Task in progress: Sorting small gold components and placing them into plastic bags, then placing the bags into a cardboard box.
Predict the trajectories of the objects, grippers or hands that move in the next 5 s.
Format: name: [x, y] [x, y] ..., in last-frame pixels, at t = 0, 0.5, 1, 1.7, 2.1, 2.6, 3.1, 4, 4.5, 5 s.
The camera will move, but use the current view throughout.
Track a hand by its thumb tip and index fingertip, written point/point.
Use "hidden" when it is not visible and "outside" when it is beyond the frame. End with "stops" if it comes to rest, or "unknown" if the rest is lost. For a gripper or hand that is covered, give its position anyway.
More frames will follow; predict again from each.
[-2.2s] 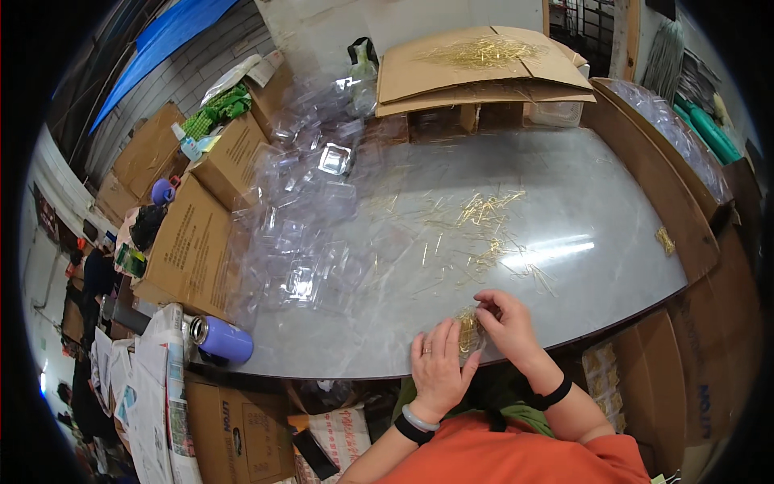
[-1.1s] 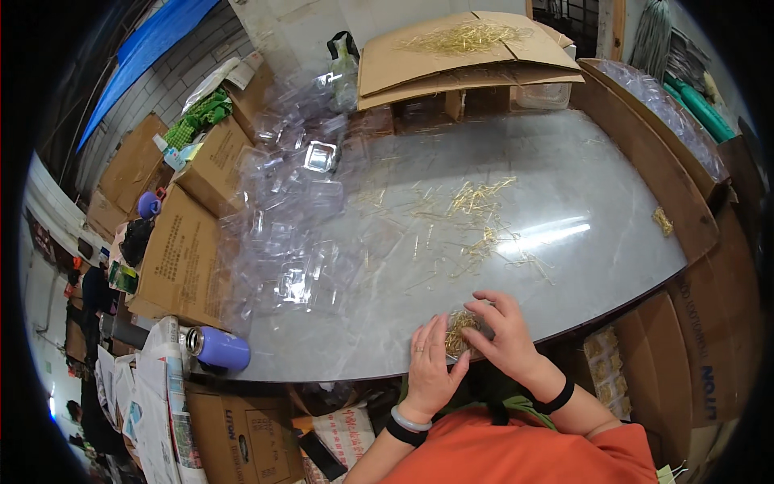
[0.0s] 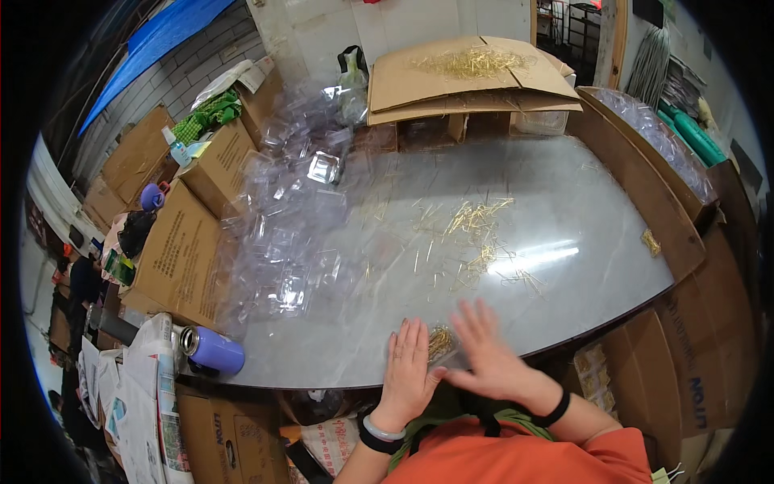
clear plastic tray of gold pins: [439, 345] [378, 337] [373, 332] stops
bunch of gold pins: [480, 261] [477, 270] [476, 322] [477, 313] [481, 314] [469, 327] [482, 334] [479, 332] [487, 337] [490, 331]
left hand: [443, 364]/[421, 325] [427, 360]/[414, 326] [461, 345]/[434, 314] [491, 356]/[457, 310] [479, 347]/[468, 314] [472, 346]/[451, 310] [476, 356]/[460, 313] [476, 353]/[463, 311] [484, 353]/[477, 312] [483, 350]/[478, 317]
right hand: [449, 369]/[456, 311] [478, 297]/[471, 260] [484, 334]/[474, 309] [495, 329]/[489, 315] [475, 290]/[478, 279] [472, 306]/[451, 296] [488, 343]/[481, 309] [501, 345]/[477, 314] [500, 347]/[494, 318] [506, 343]/[503, 323]

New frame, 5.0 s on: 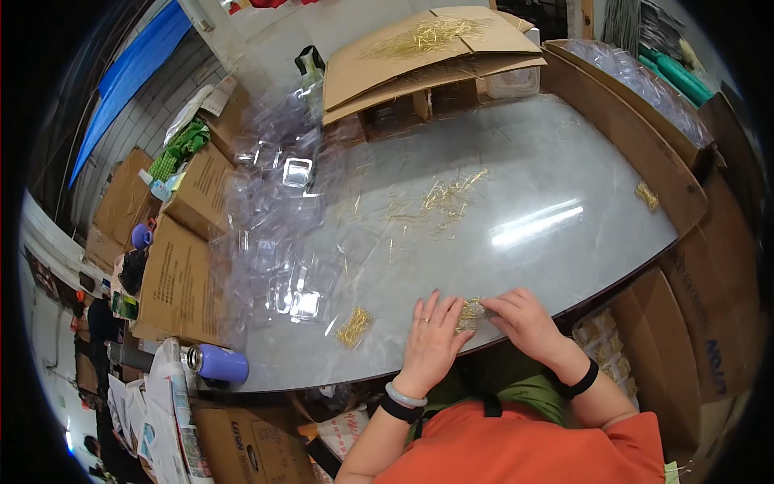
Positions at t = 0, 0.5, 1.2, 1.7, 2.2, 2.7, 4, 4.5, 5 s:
bunch of gold pins: [470, 313] [461, 316] [441, 325] [443, 322] [457, 319] [462, 315] [447, 320] [437, 322] [435, 326]
left hand: [470, 333]/[459, 299] [466, 333]/[447, 294] [435, 343]/[424, 291] [441, 336]/[436, 301] [441, 344]/[424, 309] [460, 338]/[451, 300] [458, 344]/[428, 290] [440, 345]/[423, 302] [426, 335]/[419, 330]
right hand: [493, 323]/[485, 303] [481, 320]/[472, 300] [460, 339]/[452, 313] [460, 337]/[452, 316] [470, 343]/[456, 301] [469, 327]/[463, 294] [464, 339]/[447, 294] [454, 339]/[452, 318] [449, 341]/[441, 316]

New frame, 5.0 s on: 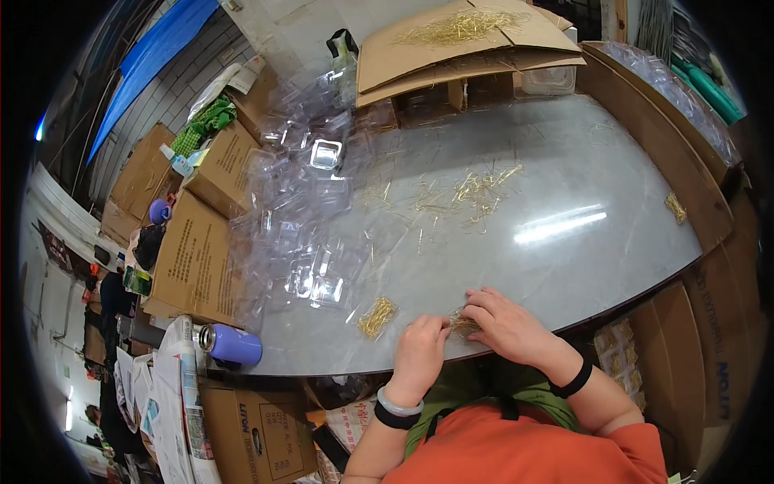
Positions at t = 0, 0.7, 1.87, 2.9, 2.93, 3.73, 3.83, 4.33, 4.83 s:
clear plastic tray of gold pins: [377, 317] [377, 317] [377, 317] [377, 317] [377, 317] [377, 317] [377, 317] [389, 315] [443, 373]
bunch of gold pins: [460, 322] [463, 322] [483, 316] [484, 320] [483, 319] [468, 327] [469, 325] stops
left hand: [449, 331]/[443, 325] [460, 332]/[456, 310] [477, 333]/[470, 296] [479, 330]/[480, 305] [478, 330]/[479, 305] [454, 338]/[446, 311] [390, 340]/[385, 331] [361, 320]/[367, 326] [417, 359]/[427, 356]
right hand: [472, 338]/[467, 312] [474, 337]/[468, 309] [492, 332]/[486, 306] [490, 332]/[489, 295] [487, 334]/[484, 299] [493, 331]/[482, 311] [492, 329]/[481, 310] [490, 335]/[487, 324] [443, 385]/[437, 364]

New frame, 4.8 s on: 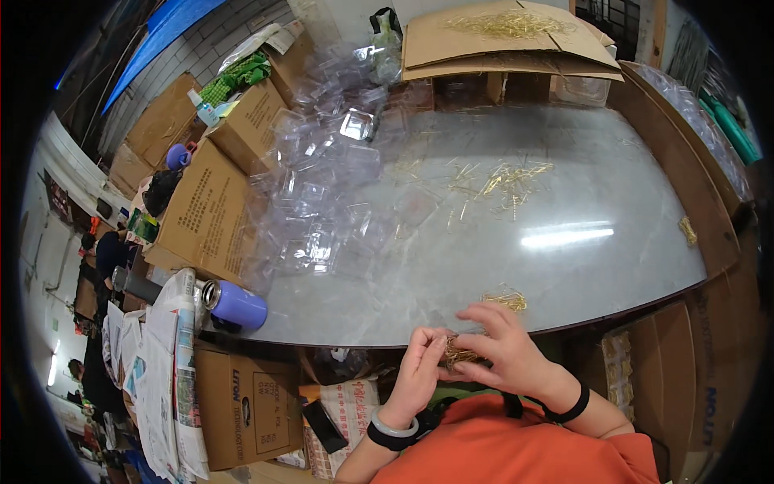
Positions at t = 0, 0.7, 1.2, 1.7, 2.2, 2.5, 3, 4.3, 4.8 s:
clear plastic tray of gold pins: [463, 353] [470, 359] [476, 361] [481, 365] [474, 371] [473, 318] [471, 319] [483, 315] [482, 314]
bunch of gold pins: [505, 301] [505, 301] [505, 301] [488, 312] [471, 369] hidden hidden hidden hidden
left hand: [436, 337]/[446, 335] [456, 340]/[471, 327] [453, 352]/[465, 342] [458, 352]/[473, 348] [455, 352]/[471, 345] [459, 310]/[460, 295] [468, 334]/[456, 305] [478, 333]/[470, 300] [480, 335]/[471, 303]
right hand: [461, 366]/[459, 343] [482, 359]/[474, 346] [511, 336]/[509, 316] [506, 321]/[493, 303] [488, 372]/[478, 355] [487, 325]/[477, 309] [488, 320]/[479, 304] [494, 317]/[493, 291] [495, 307]/[499, 284]

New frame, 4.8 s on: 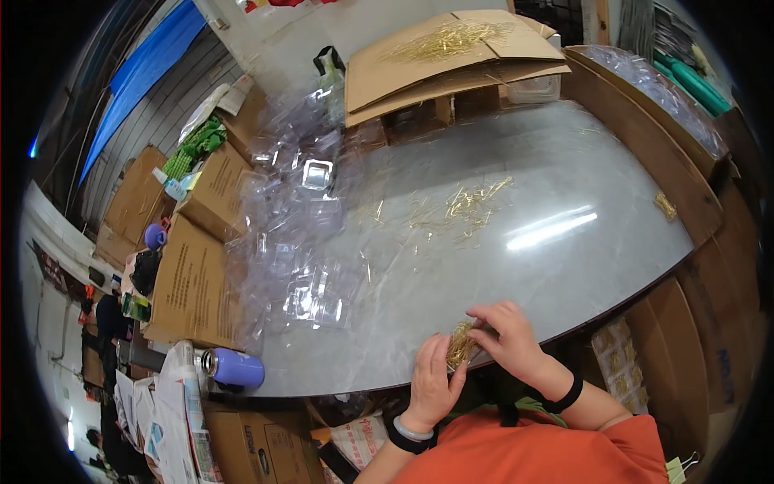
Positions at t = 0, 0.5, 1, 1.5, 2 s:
clear plastic tray of gold pins: [460, 345] [455, 349] [459, 353] [482, 312] [471, 318]
left hand: [463, 363]/[447, 336] [462, 365]/[442, 329] [453, 371]/[432, 330] [457, 348]/[439, 317] [471, 329]/[458, 305]
right hand: [472, 335]/[471, 313] [456, 372]/[453, 326] [454, 380]/[455, 334] [478, 333]/[480, 299] [471, 334]/[477, 295]

